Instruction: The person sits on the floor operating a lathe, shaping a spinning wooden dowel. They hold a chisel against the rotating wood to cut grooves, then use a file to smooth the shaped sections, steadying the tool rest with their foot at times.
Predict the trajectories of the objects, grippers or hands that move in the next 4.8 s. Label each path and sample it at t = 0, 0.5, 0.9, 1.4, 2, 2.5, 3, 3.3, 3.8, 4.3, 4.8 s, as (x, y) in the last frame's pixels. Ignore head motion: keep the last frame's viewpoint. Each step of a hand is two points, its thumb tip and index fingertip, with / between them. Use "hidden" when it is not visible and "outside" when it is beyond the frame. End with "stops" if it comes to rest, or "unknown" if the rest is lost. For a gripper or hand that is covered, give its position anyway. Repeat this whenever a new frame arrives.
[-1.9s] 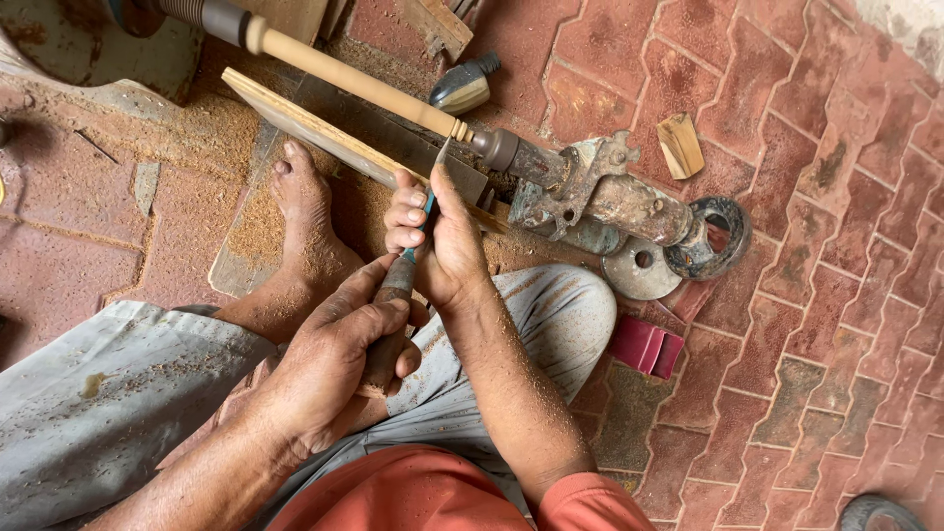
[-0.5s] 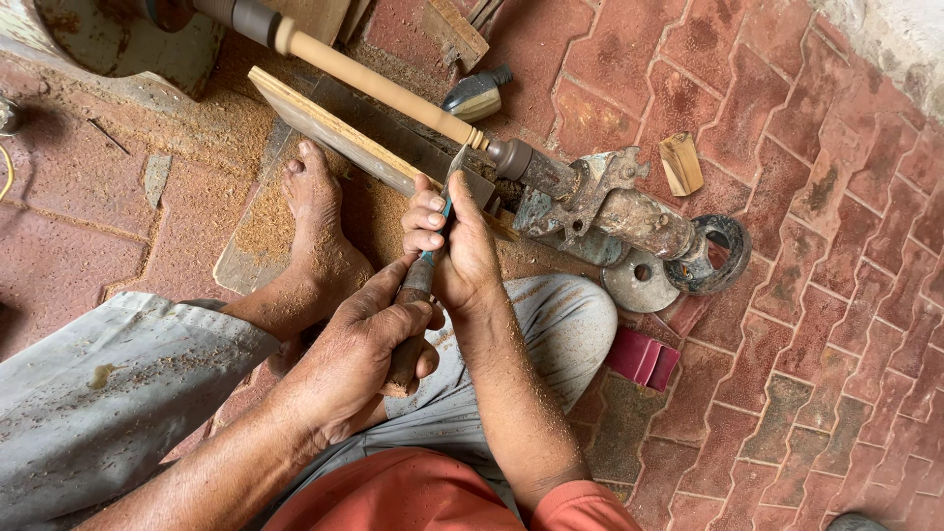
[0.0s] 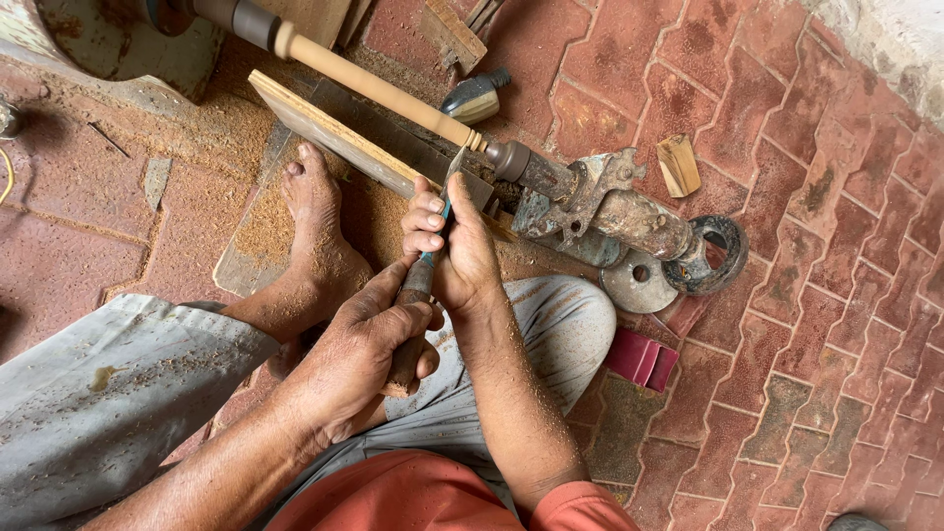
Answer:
chisel with blue neck and wooden handle: (429, 251) (430, 254) (425, 262) (400, 299) (430, 274) (434, 263) (430, 261) (431, 264) (436, 268) (438, 270) (450, 283)
left hand: (425, 315)/(435, 261) (427, 318)/(437, 266) (417, 326)/(431, 277) (382, 377)/(371, 307) (401, 323)/(423, 340) (407, 306)/(435, 309) (407, 303)/(430, 307) (409, 307)/(428, 311) (419, 309)/(438, 314) (419, 318)/(440, 323) (428, 335)/(451, 327)
right hand: (462, 175)/(419, 181) (464, 177)/(419, 183) (465, 183)/(421, 190) (428, 231)/(418, 236) (462, 189)/(427, 194) (464, 179)/(428, 190) (463, 179)/(427, 190) (462, 177)/(426, 190) (464, 180)/(427, 194) (470, 186)/(425, 200) (475, 201)/(437, 206)

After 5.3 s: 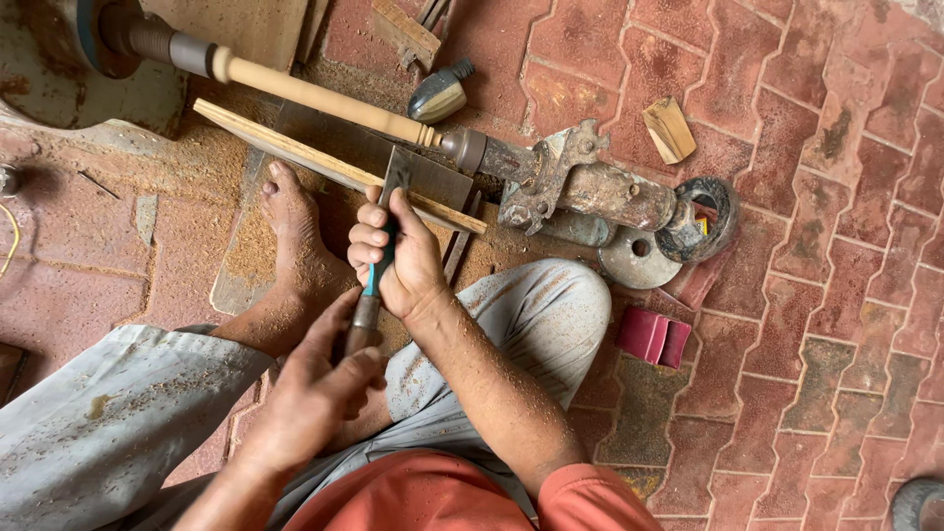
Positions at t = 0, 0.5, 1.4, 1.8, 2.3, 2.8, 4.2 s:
chisel with blue neck and wooden handle: (375, 274) (386, 261) (397, 258) (401, 267) (366, 317) (372, 327) (370, 340)
long flat metal file: (457, 251) (457, 251) (457, 251) (457, 251) (457, 251) (457, 251) (444, 315)
left hand: (366, 346)/(345, 283) (382, 325)/(383, 273) (399, 317)/(406, 277) (397, 337)/(385, 283) (338, 410)/(326, 338) (337, 391)/(347, 344) (355, 406)/(350, 359)
right hand: (402, 187)/(370, 189) (419, 176)/(390, 185) (426, 175)/(398, 187) (434, 180)/(401, 195) (386, 325)/(406, 298) (455, 267)/(492, 240) (473, 244)/(478, 248)

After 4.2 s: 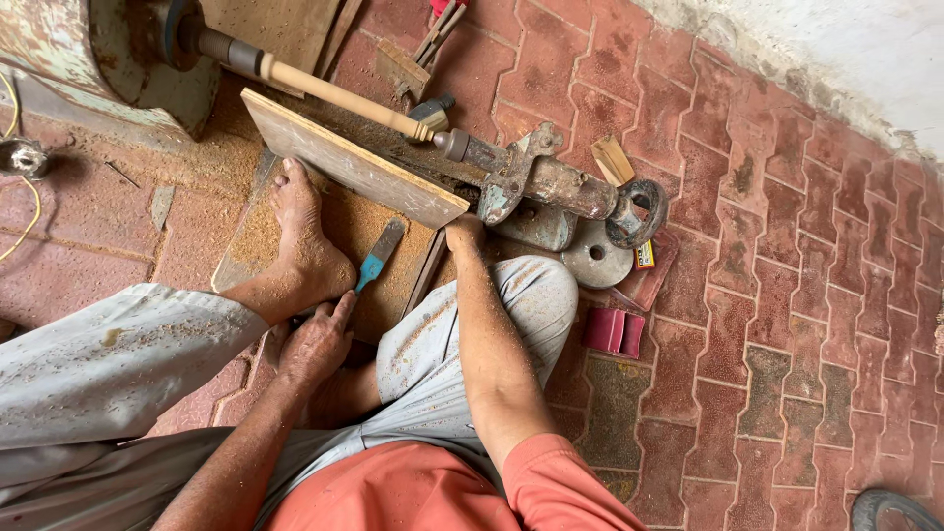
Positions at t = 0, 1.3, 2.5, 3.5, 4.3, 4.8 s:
chisel with blue neck and wooden handle: (367, 273) hidden (361, 207) stops
long flat metal file: (429, 270) (359, 285) (372, 285) (367, 282) stops
left hand: (350, 335)/(348, 292) (370, 250)/(388, 245) (371, 228)/(388, 220) (362, 229)/(379, 219) (366, 227)/(381, 218) (356, 221)/(375, 217)
right hand: (455, 205)/(459, 212) (412, 133)/(385, 148) (409, 121)/(388, 139) stops

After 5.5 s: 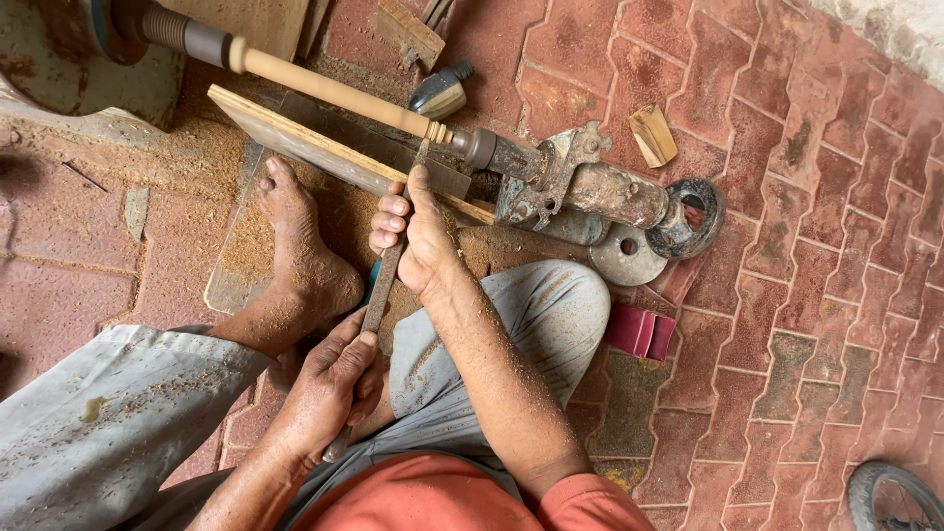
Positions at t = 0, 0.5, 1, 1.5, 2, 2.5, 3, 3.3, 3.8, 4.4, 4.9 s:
long flat metal file: (378, 299) (388, 300) (377, 300) (373, 299) (387, 304) (392, 303) (385, 304) (384, 305) (377, 301) (358, 306) (309, 285)
left hand: (374, 336)/(393, 312) (385, 343)/(399, 311) (371, 337)/(392, 315) (367, 333)/(388, 321) (385, 346)/(398, 317) (394, 347)/(403, 312) (384, 342)/(401, 314) (385, 342)/(400, 314) (373, 337)/(392, 313) (345, 338)/(367, 335) (285, 307)/(283, 341)
right hand: (425, 168)/(398, 191) (427, 171)/(401, 197) (426, 169)/(399, 193) (426, 169)/(400, 192) (425, 175)/(400, 200) (428, 174)/(404, 199) (424, 170)/(399, 195) (425, 172)/(400, 197) (424, 169)/(399, 192) (423, 171)/(395, 192) (415, 160)/(377, 181)

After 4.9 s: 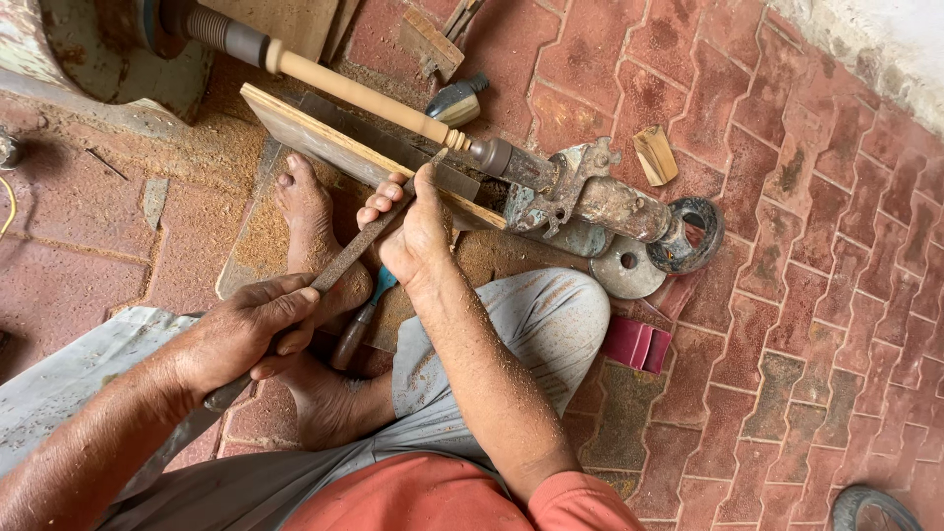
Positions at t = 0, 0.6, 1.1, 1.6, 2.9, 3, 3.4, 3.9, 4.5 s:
left hand: (309, 293)/(305, 325) (303, 278)/(310, 310) (311, 282)/(315, 309) (308, 283)/(301, 315) (308, 278)/(291, 312) (308, 278)/(296, 311) (314, 293)/(317, 315) (324, 304)/(334, 320) (320, 298)/(338, 306)

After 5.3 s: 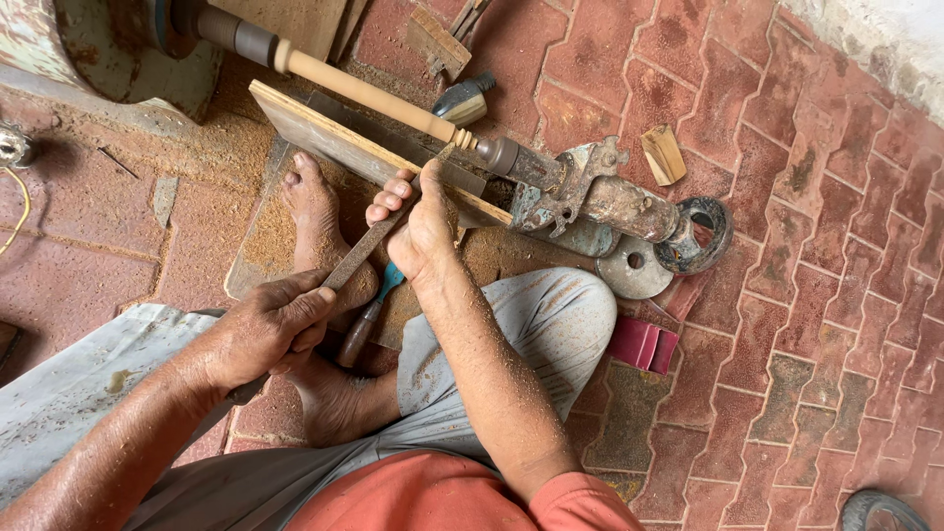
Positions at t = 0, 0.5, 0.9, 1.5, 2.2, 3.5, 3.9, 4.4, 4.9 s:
long flat metal file: (341, 273) (405, 303) (447, 308) (448, 311) (441, 306) (427, 303) (431, 304) (426, 307) (389, 297)
left hand: (324, 297)/(337, 311) (399, 338)/(416, 333) (450, 349)/(458, 328) (455, 350)/(459, 327) (447, 347)/(452, 324) (429, 342)/(440, 320) (435, 343)/(445, 333) (428, 346)/(439, 328) (381, 326)/(402, 323)
right hand: (441, 162)/(406, 178) (454, 181)/(424, 197) (473, 190)/(442, 206) (471, 190)/(444, 208) (468, 185)/(441, 205) (463, 181)/(436, 202) (462, 182)/(436, 203) (462, 183)/(436, 204) (458, 170)/(427, 191)

